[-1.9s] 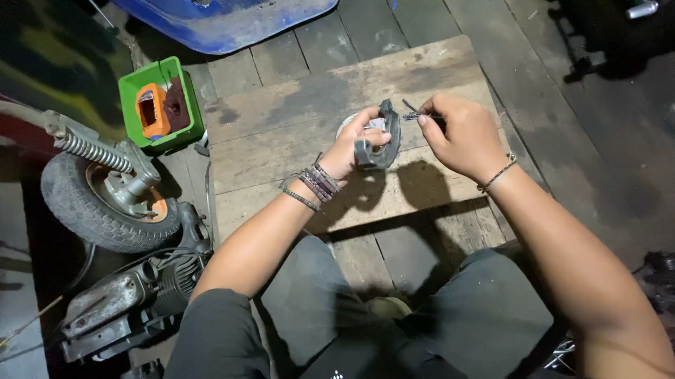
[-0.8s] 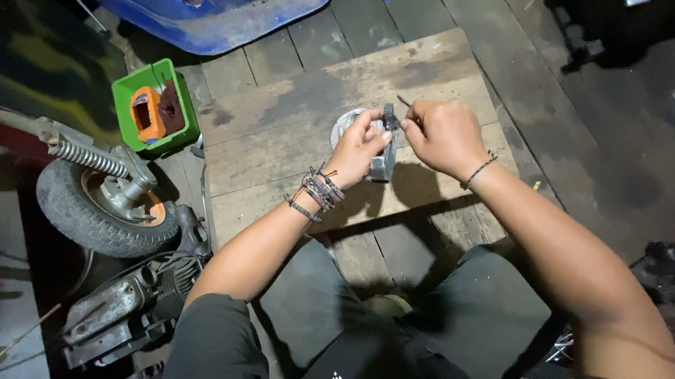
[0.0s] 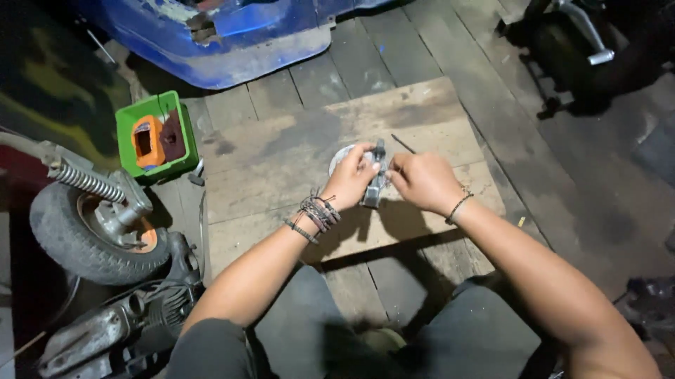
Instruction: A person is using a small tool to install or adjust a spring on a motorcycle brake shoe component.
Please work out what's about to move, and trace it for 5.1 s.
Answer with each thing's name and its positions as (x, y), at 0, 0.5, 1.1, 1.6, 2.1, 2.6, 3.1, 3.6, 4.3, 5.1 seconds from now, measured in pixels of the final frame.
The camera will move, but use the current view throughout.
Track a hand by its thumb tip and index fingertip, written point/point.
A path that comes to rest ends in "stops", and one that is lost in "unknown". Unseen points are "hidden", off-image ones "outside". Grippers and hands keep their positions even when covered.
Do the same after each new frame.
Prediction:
curved grey brake shoe: (377, 177) (377, 173) (379, 177) (383, 173) (383, 173) (383, 178) (376, 173) (379, 184) (381, 192) (378, 183)
small metal brush tool: (390, 173) (390, 164) (393, 166) (398, 151) (400, 151) (400, 153) (402, 152) (405, 169) (417, 150) (402, 161)
left hand: (381, 167)/(377, 148) (379, 168)/(379, 151) (385, 168)/(383, 145) (384, 161)/(383, 141) (384, 163)/(386, 141) (384, 164)/(387, 143) (380, 159)/(382, 146) (386, 175)/(389, 164) stops
right hand: (392, 175)/(396, 174) (392, 172)/(397, 171) (396, 171)/(401, 170) (400, 155)/(403, 158) (405, 155)/(410, 161) (402, 155)/(408, 159) (404, 156)/(408, 154) (410, 170)/(414, 167) (418, 151)/(423, 153) (399, 163)/(405, 168)

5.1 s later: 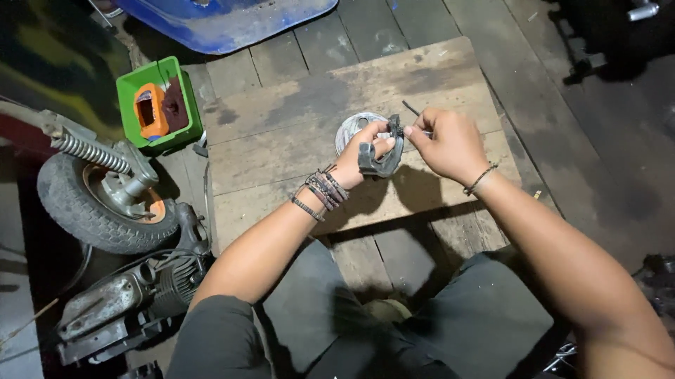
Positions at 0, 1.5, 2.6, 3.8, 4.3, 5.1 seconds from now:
curved grey brake shoe: (387, 154) (382, 149) (387, 153) (369, 148) (381, 149) (385, 146)
small metal brush tool: (413, 130) (423, 120) (403, 129) (436, 111) (411, 119) (398, 122)
left hand: (396, 141)/(399, 130) (388, 133)/(387, 119) (390, 139)/(392, 126) (373, 124)/(383, 108) (386, 132)/(393, 115) (383, 131)/(381, 113)
right hand: (411, 132)/(417, 138) (420, 122)/(425, 126) (405, 134)/(416, 135) (434, 108)/(437, 117) (414, 123)/(418, 124) (398, 125)/(412, 126)

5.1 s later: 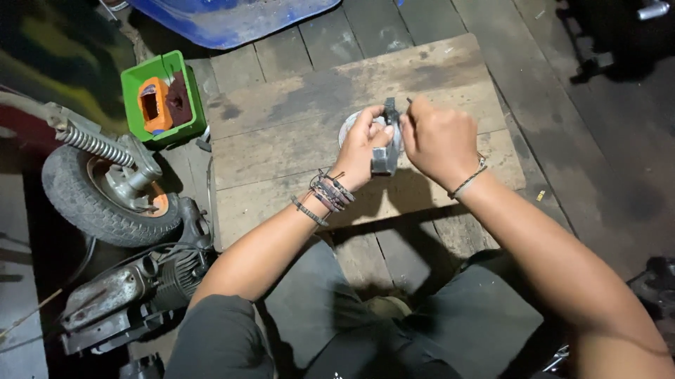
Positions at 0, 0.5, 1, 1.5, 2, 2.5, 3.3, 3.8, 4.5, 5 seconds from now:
curved grey brake shoe: (389, 143) (390, 143) (387, 136) (386, 136) (380, 138) (388, 144) (391, 154) stops
small metal brush tool: (403, 119) (402, 117) (397, 125) (397, 123) (402, 127) (406, 131) (410, 137) (431, 107) (418, 126) (429, 129)
left hand: (387, 128)/(386, 110) (390, 132)/(388, 115) (385, 126)/(382, 110) (386, 127)/(385, 108) (384, 126)/(383, 107) (389, 132)/(388, 118) (396, 144)/(397, 128) (400, 143)/(403, 132) (396, 145)/(398, 129) (403, 150)/(400, 133)
right hand: (403, 122)/(417, 123) (406, 124)/(416, 124) (402, 131)/(411, 130) (401, 131)/(411, 131) (419, 100)/(429, 101) (410, 133)/(415, 133) (415, 138)/(420, 140) (432, 110)/(439, 115) (419, 130)/(422, 134) (430, 132)/(435, 137)

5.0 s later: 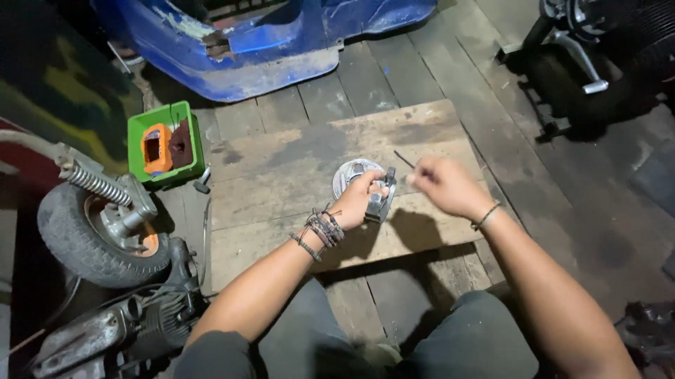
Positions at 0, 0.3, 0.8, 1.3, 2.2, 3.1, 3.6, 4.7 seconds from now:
small metal brush tool: (413, 177) (427, 159) (423, 151) (422, 163) (403, 190) (413, 164) (400, 191) (401, 188)
right hand: (414, 180)/(418, 184) (428, 159)/(432, 169) (421, 152)/(429, 152) (419, 161)/(424, 168) (404, 194)/(408, 194) (416, 166)/(421, 169) (398, 194)/(406, 192) (399, 191)/(405, 191)

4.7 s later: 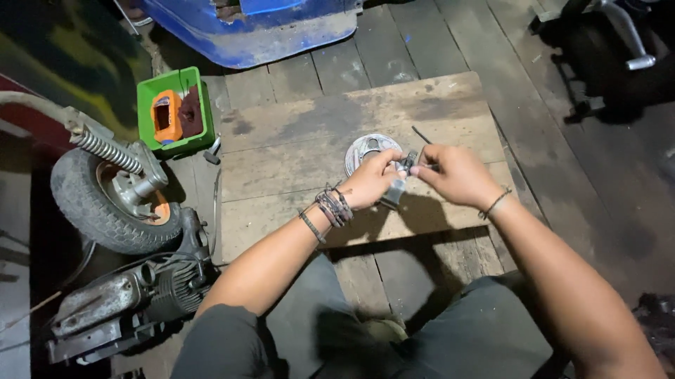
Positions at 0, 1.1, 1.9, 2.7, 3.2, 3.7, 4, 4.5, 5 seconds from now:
curved grey brake shoe: (399, 182) (397, 179) (398, 177) (394, 170) (399, 182) (401, 179) (396, 172) (400, 176) (395, 166)
small metal brush tool: (420, 167) (434, 146) (428, 158) (431, 155) (449, 133) (425, 161) (444, 142) (419, 156) (410, 161)
left hand: (403, 177)/(406, 160) (403, 175)/(405, 159) (404, 168)/(407, 154) (401, 160)/(404, 147) (404, 174)/(408, 157) (406, 168)/(411, 149) (401, 157)/(407, 133) (404, 164)/(407, 139) (397, 147)/(400, 123)
right hand: (418, 171)/(424, 171) (431, 149)/(436, 156) (425, 163)/(433, 166) (433, 154)/(437, 161) (449, 135)/(456, 138) (425, 163)/(430, 166) (445, 143)/(449, 147) (418, 159)/(425, 161) (409, 163)/(416, 167)

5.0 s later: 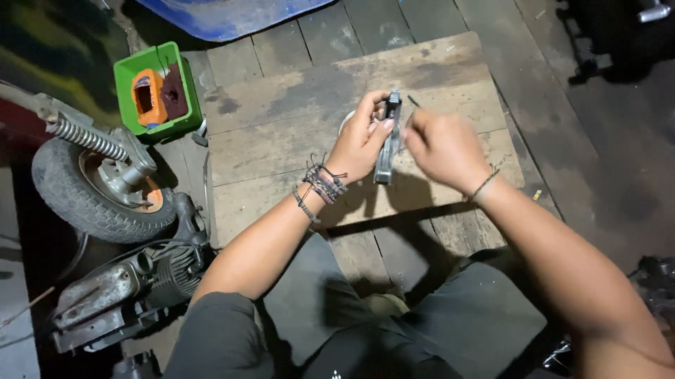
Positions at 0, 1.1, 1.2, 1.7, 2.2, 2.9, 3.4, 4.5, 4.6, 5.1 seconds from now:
curved grey brake shoe: (389, 139) (404, 144) (396, 139) (396, 143) (392, 136) (396, 139) (388, 124) (395, 141) (403, 146) (392, 135)
small metal brush tool: (405, 133) (414, 126) (405, 149) (412, 128) (405, 144) (403, 160) (426, 127) (409, 141) (418, 117) (425, 116)
left hand: (391, 118)/(393, 91) (397, 123)/(404, 93) (389, 118)/(397, 89) (395, 120)/(397, 91) (381, 118)/(383, 90) (385, 119)/(394, 93) (376, 104)/(373, 76) (396, 122)/(397, 96) (400, 132)/(403, 107) (390, 120)/(394, 96)
right hand: (405, 135)/(412, 138) (417, 128)/(424, 132) (409, 151)/(416, 155) (414, 130)/(421, 133) (408, 150)/(411, 155) (406, 165)/(413, 169) (427, 124)/(431, 134) (412, 142)/(418, 143) (423, 119)/(429, 122) (428, 118)/(431, 124)

